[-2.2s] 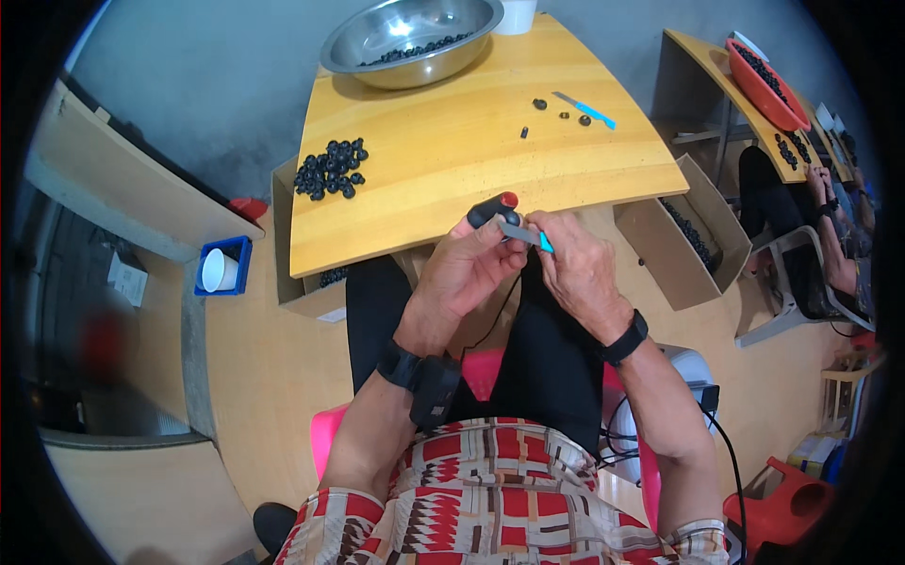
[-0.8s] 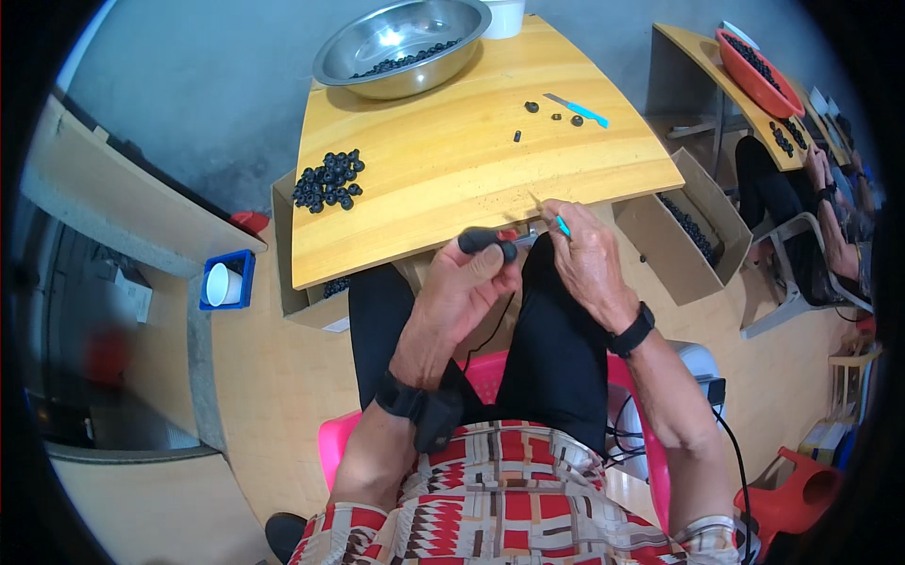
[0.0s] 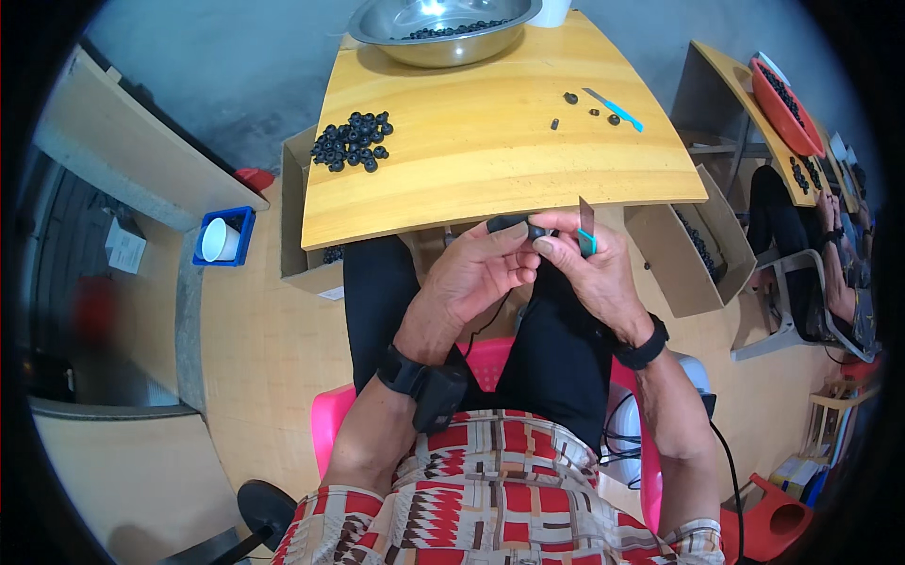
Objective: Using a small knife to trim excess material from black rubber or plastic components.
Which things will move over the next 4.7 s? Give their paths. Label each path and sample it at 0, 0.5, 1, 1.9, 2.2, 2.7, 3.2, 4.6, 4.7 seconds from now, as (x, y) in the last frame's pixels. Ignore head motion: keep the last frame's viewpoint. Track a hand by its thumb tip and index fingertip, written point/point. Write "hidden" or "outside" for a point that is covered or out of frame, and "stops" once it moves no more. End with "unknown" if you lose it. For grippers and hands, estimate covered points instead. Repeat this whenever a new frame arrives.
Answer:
small knife with teal handle: (587, 234) (587, 227) (593, 209) (558, 238) (573, 214) (598, 219) (601, 213) (603, 223) (608, 219)
round black rubber component: (536, 232) (538, 226) (531, 236) (534, 225) (540, 240) (550, 240) (335, 147) hidden hidden
left hand: (514, 222)/(531, 219) (515, 221)/(530, 210) (514, 233)/(531, 221) (516, 226)/(530, 213) (517, 232)/(532, 222) (535, 234)/(542, 223) (328, 134)/(320, 133) (561, 103)/(560, 91) (570, 102)/(566, 93)
right hand: (542, 243)/(535, 223) (544, 240)/(539, 213) (554, 217)/(548, 215) (554, 233)/(558, 220) (572, 218)/(573, 206) (557, 225)/(545, 226) (564, 212)/(560, 219) (574, 214)/(571, 222) (579, 210)/(578, 214)

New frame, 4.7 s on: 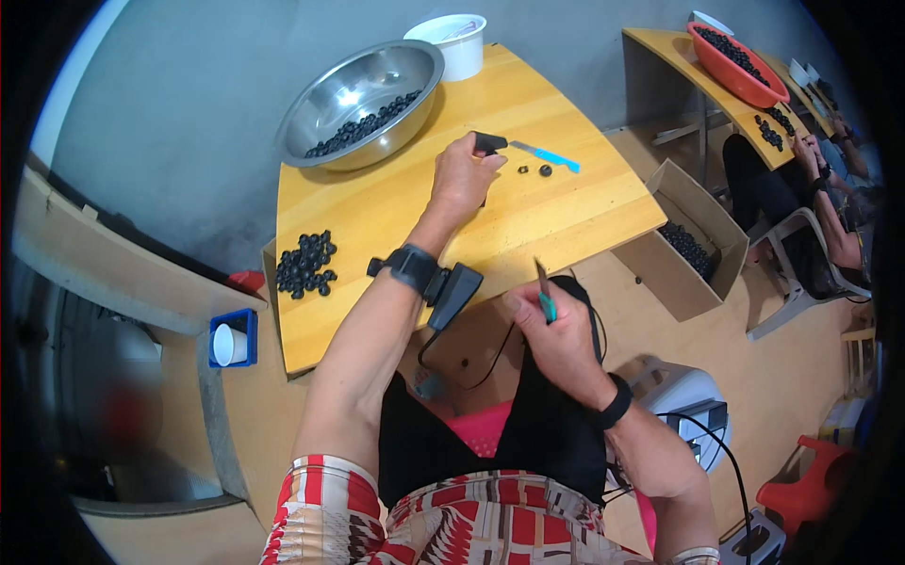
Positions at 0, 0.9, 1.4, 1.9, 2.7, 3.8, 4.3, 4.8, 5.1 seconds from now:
small knife with teal handle: (546, 298) (501, 320) (501, 327) (491, 329) (496, 346) (491, 338) (499, 309) (513, 328) (548, 289)
round black rubber component: (488, 154) (463, 311) (465, 332) (452, 339) (449, 347) (452, 341) (455, 354) (461, 354) (378, 316)
left hand: (499, 166)/(493, 157) (448, 312)/(455, 277) (454, 336)/(465, 301) (442, 342)/(453, 313) (438, 338)/(453, 318) (438, 346)/(448, 314) (440, 356)/(451, 324) (455, 355)/(462, 326) (377, 315)/(376, 294)
right hand: (512, 300)/(517, 300) (499, 325)/(493, 307) (498, 329)/(494, 312) (497, 332)/(486, 315) (479, 348)/(460, 330) (495, 336)/(480, 320) (510, 313)/(493, 299) (472, 343)/(462, 338) (509, 296)/(502, 298)

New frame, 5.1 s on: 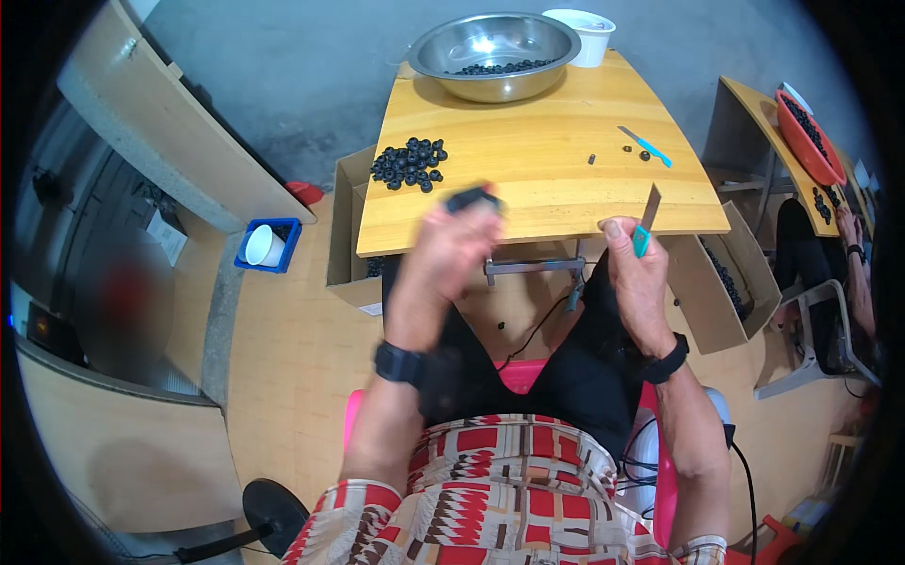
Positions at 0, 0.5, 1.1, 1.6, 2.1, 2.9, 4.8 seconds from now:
small knife with teal handle: (643, 232) (642, 230) (641, 238) (629, 242) (613, 263) (677, 255) (618, 168)
round black rubber component: (493, 208) (394, 187) (399, 197) (399, 197) (399, 197) (399, 197) hidden
round black rubber component: (643, 155) (643, 155) (647, 154) (623, 166) hidden hidden (624, 138)
left hand: (488, 210)/(489, 194) (391, 168)/(384, 161) (641, 160)/(643, 147) (612, 169)/(615, 157) (618, 161)/(602, 144) (626, 139)/(617, 123) (439, 88)/(429, 90)
right hand: (612, 227)/(601, 232) (615, 224)/(605, 231) (623, 221)/(616, 225) (612, 228)/(610, 226) (590, 248)/(590, 240) (642, 236)/(638, 238) (619, 173)/(625, 155)

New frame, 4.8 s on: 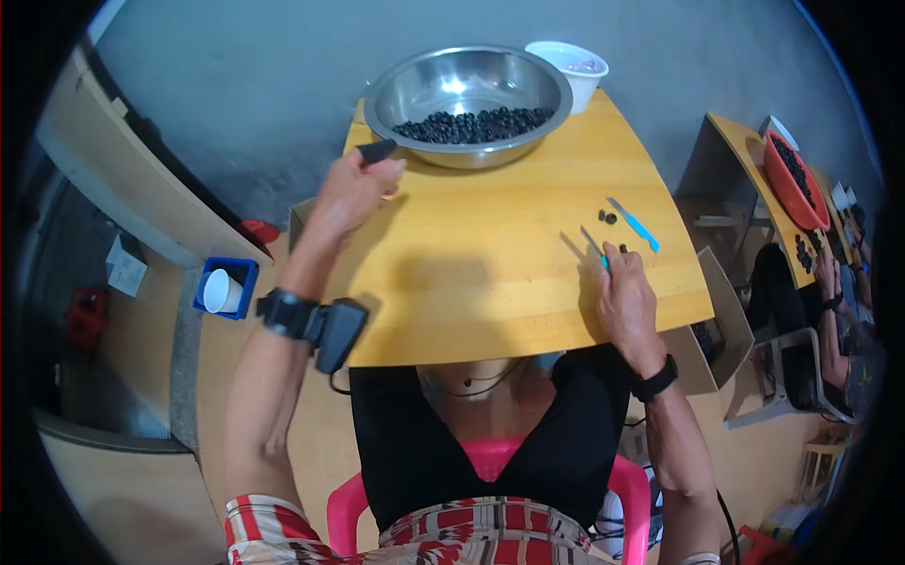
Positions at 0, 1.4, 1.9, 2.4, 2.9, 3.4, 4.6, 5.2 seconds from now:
small knife with teal handle: (601, 256) (609, 248) hidden hidden hidden (583, 238) stops
left hand: (401, 165)/(389, 160) (432, 197)/(426, 193) (432, 207)/(423, 197) (433, 212)/(419, 189) (438, 209)/(426, 193) (435, 203)/(420, 190) (437, 204)/(424, 195) (437, 194)/(419, 179)
right hand: (603, 270)/(611, 246) (586, 244)/(590, 224) (542, 171)/(554, 138) (516, 137)/(523, 115) (502, 167)/(506, 150) (496, 192)/(497, 175) (515, 164)/(520, 143) (494, 201)/(492, 189)

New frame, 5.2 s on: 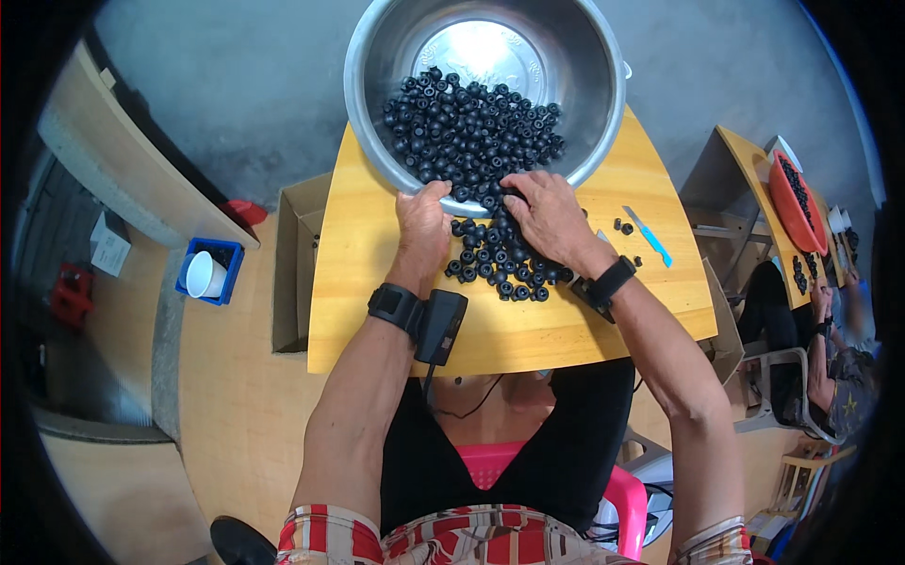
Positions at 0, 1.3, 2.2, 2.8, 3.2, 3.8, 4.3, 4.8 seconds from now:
small knife with teal handle: (609, 246) (620, 265) (625, 259) (637, 303) (629, 343) (608, 358) (616, 367) (603, 400)
large pile of black components: (506, 256) (522, 240) stops
round black rubber component: hidden hidden hidden hidden hidden (494, 281) (552, 334) (568, 366)
left hand: (448, 186)/(428, 168) (440, 129)/(443, 132) (451, 158)/(427, 154) (518, 295)/(505, 277) (508, 287)/(500, 275) (504, 294)/(490, 267) (544, 338)/(558, 311) (557, 358)/(574, 345)
right hand: (513, 199)/(510, 186) (625, 297)/(635, 273) (631, 276)/(635, 280) (636, 315)/(622, 307) (619, 347)/(613, 343) (596, 359)/(582, 344) (605, 364)/(608, 346) (592, 388)/(599, 373)

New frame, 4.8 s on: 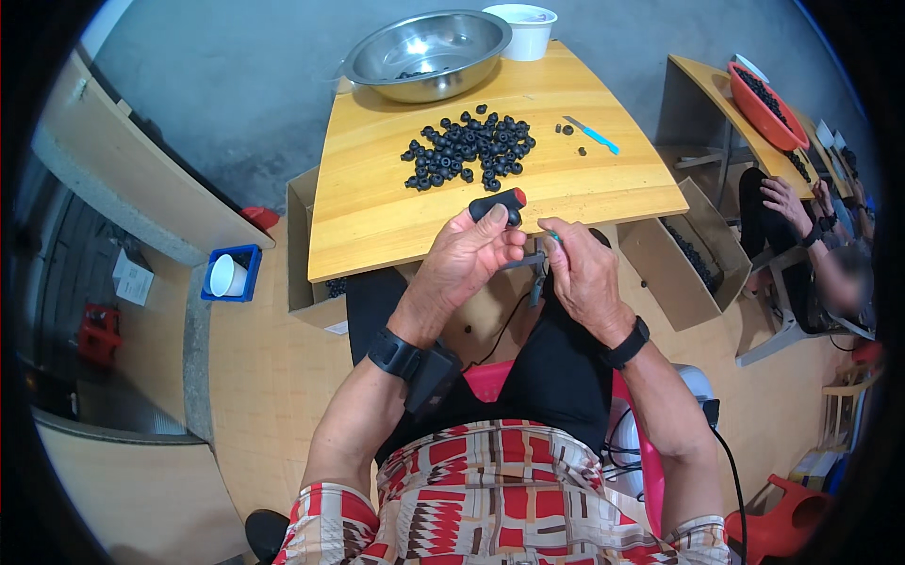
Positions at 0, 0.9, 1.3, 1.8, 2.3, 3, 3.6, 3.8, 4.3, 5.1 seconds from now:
small knife with teal handle: (549, 234) (536, 238) (544, 231) (566, 237) (562, 246) (568, 226) (552, 247) (551, 248) (549, 247) (572, 230)
round black rubber component: (513, 218) (509, 228) (512, 230) (534, 233) (533, 236) (533, 250) (521, 237) (522, 235) (520, 234) (531, 238)
left hand: (497, 207)/(516, 201) (494, 217)/(511, 217) (495, 218)/(511, 220) (520, 224)/(535, 211) (519, 234)/(531, 213) (522, 246)/(532, 231) (508, 240)/(524, 224) (508, 239)/(525, 223) (505, 239)/(520, 224) (520, 234)/(534, 225)
right hand: (549, 245)/(548, 223) (548, 253)/(539, 219) (556, 245)/(550, 220) (540, 244)/(545, 218) (545, 249)/(544, 224) (544, 240)/(535, 242) (554, 256)/(549, 233) (553, 257)/(550, 232) (553, 259)/(549, 232) (546, 240)/(542, 228)

